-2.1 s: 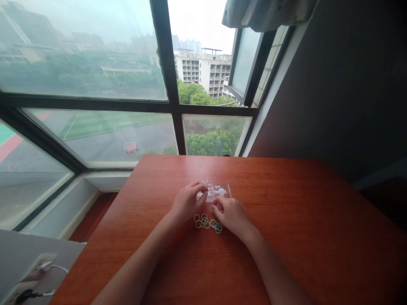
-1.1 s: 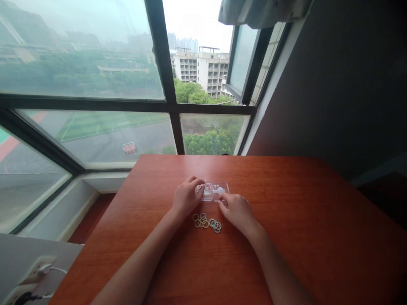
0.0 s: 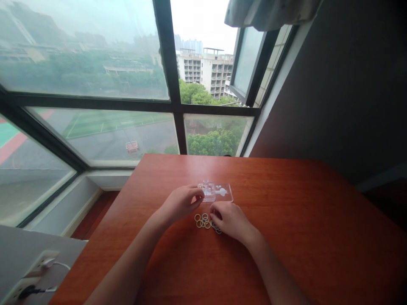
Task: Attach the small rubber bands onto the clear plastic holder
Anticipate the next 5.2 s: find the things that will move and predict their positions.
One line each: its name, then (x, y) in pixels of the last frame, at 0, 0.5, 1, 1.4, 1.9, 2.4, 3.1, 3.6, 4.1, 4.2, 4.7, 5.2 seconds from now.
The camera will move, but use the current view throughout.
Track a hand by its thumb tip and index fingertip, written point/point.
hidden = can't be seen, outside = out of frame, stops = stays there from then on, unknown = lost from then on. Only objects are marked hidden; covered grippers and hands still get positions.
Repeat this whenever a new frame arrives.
left hand: (199, 200)/(201, 203) (195, 215)/(197, 218) (198, 217)/(197, 221) (197, 215)/(199, 219) (198, 213)/(200, 216) (199, 208)/(199, 211) (200, 200)/(199, 204) (203, 200)/(205, 200) (215, 202)/(214, 205) (215, 202)/(214, 205) (202, 196)/(204, 199) (200, 195)/(202, 196)
right hand: (214, 214)/(212, 216) (211, 221)/(210, 220) (212, 218)/(207, 219) (215, 216)/(211, 218) (216, 213)/(214, 213) (216, 214)/(215, 215) (220, 214)/(216, 216) (218, 211)/(216, 213) (217, 206)/(214, 207) (217, 205)/(215, 207) (217, 206)/(213, 205) (217, 216)/(216, 217)

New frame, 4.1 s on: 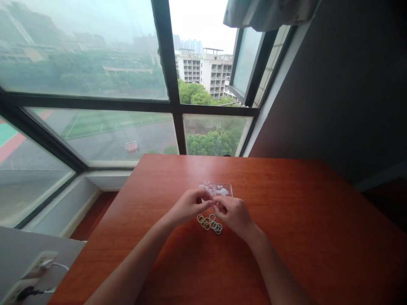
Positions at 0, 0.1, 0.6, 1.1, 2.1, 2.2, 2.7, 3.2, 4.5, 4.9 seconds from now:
light blue rubber band: (213, 225) (213, 225) (213, 225) (213, 225) (213, 225) (213, 225) (215, 213) (213, 202) hidden hidden
left hand: (214, 202)/(213, 205) (214, 202)/(214, 205) (202, 196)/(203, 199) (199, 195)/(201, 196) (202, 197)/(203, 199) (200, 196)/(201, 198) (203, 196)/(204, 197) (207, 200)/(207, 202) (204, 199)/(204, 202) (199, 195)/(201, 196)
right hand: (216, 206)/(214, 208) (216, 205)/(214, 207) (216, 206)/(213, 205) (217, 216)/(215, 217) (217, 212)/(215, 214) (217, 219)/(218, 222) (217, 212)/(217, 214) (217, 206)/(217, 207) (219, 214)/(217, 216) (225, 226)/(220, 226)

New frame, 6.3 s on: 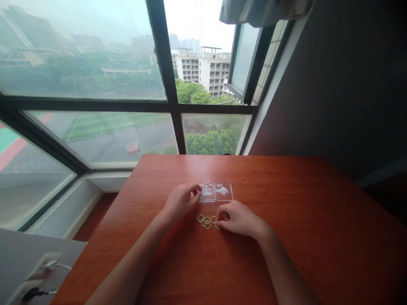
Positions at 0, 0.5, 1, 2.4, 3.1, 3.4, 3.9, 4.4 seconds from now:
light blue rubber band: (218, 225) (218, 213) (215, 203) hidden hidden hidden hidden hidden
yellow rubber band: (206, 221) (206, 221) (206, 221) (205, 220) (211, 202) (211, 201) (203, 193) hidden
left hand: (200, 195)/(202, 195) (203, 196)/(205, 197) (213, 203)/(212, 207) (198, 193)/(201, 193) (207, 199)/(209, 202) (210, 202)/(209, 205) (199, 195)/(201, 196) (198, 194)/(201, 193)
right hand: (220, 225)/(220, 224) (222, 212)/(219, 213) (218, 203)/(218, 204) (209, 219)/(209, 221) (214, 203)/(214, 203) (215, 202)/(215, 202) (218, 202)/(216, 203) (216, 223)/(215, 222)

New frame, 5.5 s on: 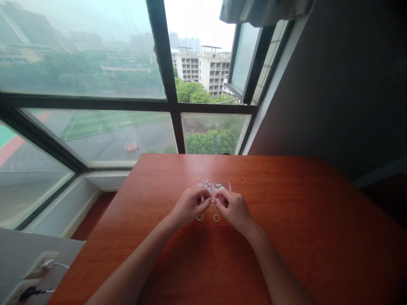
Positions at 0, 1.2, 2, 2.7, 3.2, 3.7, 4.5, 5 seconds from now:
yellow rubber band: (216, 218) (216, 218) (215, 206) (213, 201) (209, 197) hidden hidden hidden
yellow rubber band: (208, 224) (208, 224) (208, 224) (208, 224) (208, 224) (206, 223) (215, 200) (210, 197)
left hand: (210, 200)/(209, 204) (205, 199)/(207, 201) (208, 197)/(209, 199) (211, 201)/(211, 205) (204, 197)/(206, 195) (200, 194)/(204, 193) (210, 200)/(211, 203) (205, 196)/(207, 196)
right hand: (216, 200)/(216, 200) (216, 200)/(215, 200) (217, 205)/(216, 205) (217, 201)/(216, 200) (216, 207)/(213, 208) (209, 221)/(208, 223) (217, 200)/(216, 200) (214, 205)/(211, 205)

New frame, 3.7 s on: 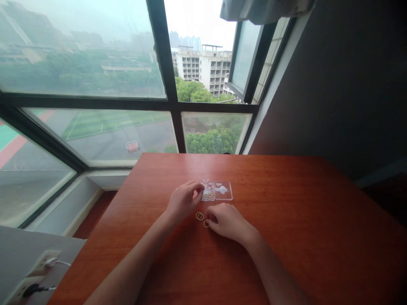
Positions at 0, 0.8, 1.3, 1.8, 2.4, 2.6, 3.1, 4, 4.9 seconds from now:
yellow rubber band: (206, 223) (214, 199) (209, 196) hidden hidden hidden hidden hidden hidden
yellow rubber band: (200, 216) (200, 216) (200, 216) (201, 215) (208, 200) (213, 198) (212, 198) (209, 195) hidden
yellow rubber band: (199, 216) (199, 216) (199, 216) (199, 216) (199, 216) (199, 216) (199, 216) (199, 216) (210, 219)
left hand: (200, 193)/(204, 192) (210, 200)/(211, 202) (205, 195)/(207, 196) (201, 193)/(205, 192) (205, 196)/(209, 197) (210, 200)/(212, 201) (209, 197)/(208, 200) (202, 195)/(206, 196) (203, 195)/(207, 196)
right hand: (210, 221)/(208, 222) (217, 199)/(216, 199) (214, 204)/(212, 204) (203, 215)/(206, 217) (211, 208)/(210, 209) (216, 199)/(215, 200) (217, 197)/(216, 198) (213, 206)/(211, 206) (213, 216)/(213, 218)

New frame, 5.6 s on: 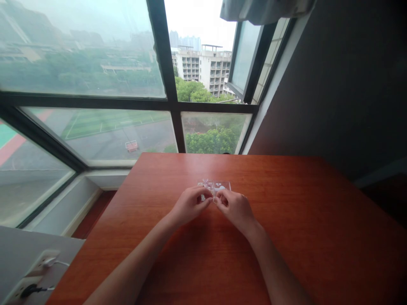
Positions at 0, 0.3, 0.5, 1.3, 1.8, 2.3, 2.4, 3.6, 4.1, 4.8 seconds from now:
clear plastic holder box with hinged lid: (214, 189) (214, 189) (214, 189) (214, 189) (213, 191) (208, 191) (208, 191) (211, 193) (213, 195) (212, 197)
left hand: (210, 200)/(212, 202) (211, 200)/(213, 203) (211, 200)/(212, 203) (203, 191)/(204, 191) (203, 201)/(202, 180) (205, 202)/(204, 181) (206, 202)/(204, 181) (209, 205)/(208, 182) (208, 208)/(209, 185) (210, 210)/(211, 188)
right hand: (218, 198)/(218, 200) (218, 199)/(217, 199) (217, 199)/(216, 200) (222, 196)/(220, 196) (226, 194)/(230, 188) (214, 201)/(218, 180) (214, 202)/(214, 183) (214, 202)/(211, 192) (215, 205)/(211, 192) (214, 208)/(207, 197)

